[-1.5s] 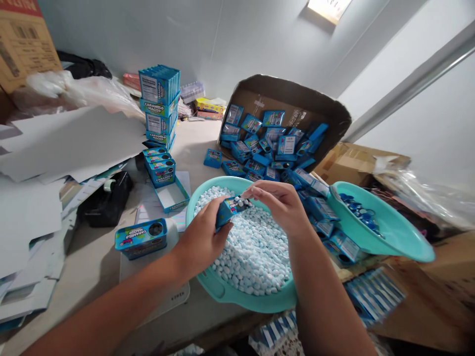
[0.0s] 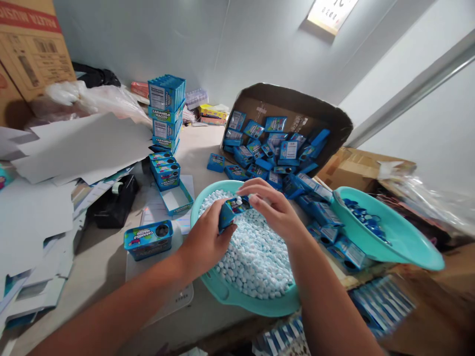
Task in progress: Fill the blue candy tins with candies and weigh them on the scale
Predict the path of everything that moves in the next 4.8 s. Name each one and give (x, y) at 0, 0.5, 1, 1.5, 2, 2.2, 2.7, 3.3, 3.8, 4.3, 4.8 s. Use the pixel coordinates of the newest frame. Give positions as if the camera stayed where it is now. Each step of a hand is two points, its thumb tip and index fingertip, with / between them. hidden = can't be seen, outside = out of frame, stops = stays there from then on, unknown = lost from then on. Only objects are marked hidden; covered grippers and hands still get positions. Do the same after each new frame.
blue candy tin: (233, 210) (231, 205) (230, 207) (240, 215) (241, 218) (240, 218) (238, 218) (241, 218) (238, 218) (235, 218) (231, 213)
handful of white candies: hidden hidden hidden (262, 189) (260, 194) (259, 198) (256, 202) (257, 206) (251, 209) (249, 209) hidden
left hand: (233, 223)/(233, 202) (232, 218)/(227, 199) (233, 217)/(227, 202) (238, 227)/(236, 206) (239, 229)/(241, 208) (239, 229)/(241, 208) (239, 228)/(239, 207) (239, 230)/(242, 208) (238, 229)/(240, 207) (238, 229)/(236, 207) (237, 223)/(231, 204)
right hand: (245, 195)/(237, 197) (243, 190)/(241, 195) (223, 221)/(222, 210) (244, 184)/(249, 188) (257, 176)/(257, 182) (256, 178)/(257, 183) (254, 184)/(253, 189) (271, 180)/(257, 196) (253, 180)/(249, 192) (269, 173)/(254, 187) (243, 203)/(244, 203)

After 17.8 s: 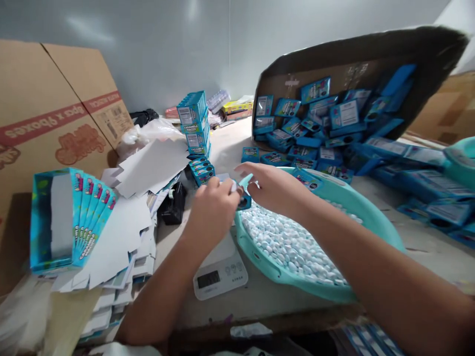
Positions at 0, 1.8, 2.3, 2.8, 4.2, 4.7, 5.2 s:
blue candy tin: (306, 179) (295, 189) (295, 188) (294, 186) (194, 224) (202, 222) (202, 222)
blue candy tin: (242, 195) (202, 222) (201, 222) (204, 221) hidden (206, 234) (206, 234)
blue candy tin: (275, 159) (275, 159) (275, 159) (275, 159) (275, 159) (275, 159) (265, 157)
left hand: (230, 202)/(235, 194) (206, 228)/(207, 198) (204, 223)/(200, 202) (199, 230)/(202, 218) (161, 153)/(172, 161) (163, 242)/(167, 235) (174, 249)/(170, 256)
right hand: (252, 185)/(235, 175) (285, 171)/(292, 172) unknown

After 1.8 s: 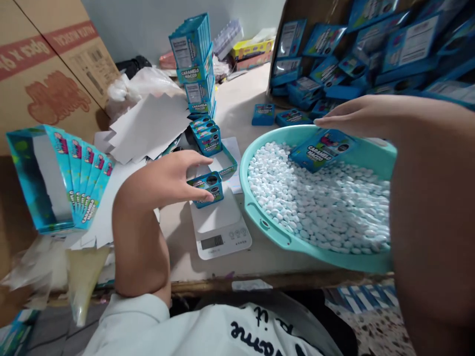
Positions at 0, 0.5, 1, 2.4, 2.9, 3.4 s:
blue candy tin: (321, 150) (320, 149) (319, 147) (197, 190) (206, 188) (206, 188)
blue candy tin: (206, 188) (205, 188) (209, 188) hidden (211, 201) (211, 201)
left hand: (210, 195)/(211, 162) (207, 188)/(203, 165) (203, 196)/(206, 184) (150, 102)/(167, 117) (162, 209)/(166, 201) (176, 216)/(172, 222)

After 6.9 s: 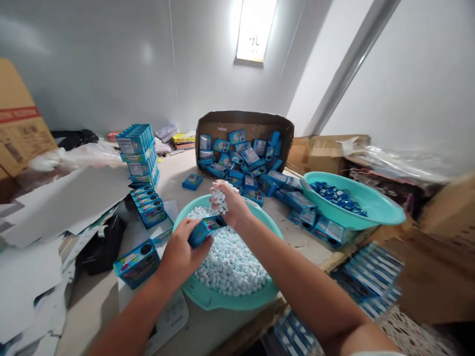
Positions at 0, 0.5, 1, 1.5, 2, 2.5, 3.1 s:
handful of white candies: (219, 198) (220, 201) (218, 203) (220, 202) (220, 206) (218, 207) (211, 214)
right hand: (211, 184)/(218, 183) (212, 184)/(220, 185) (211, 185)/(219, 187) (215, 185)/(221, 189) (213, 181)/(222, 193) (214, 176)/(221, 193) (213, 179)/(215, 197)

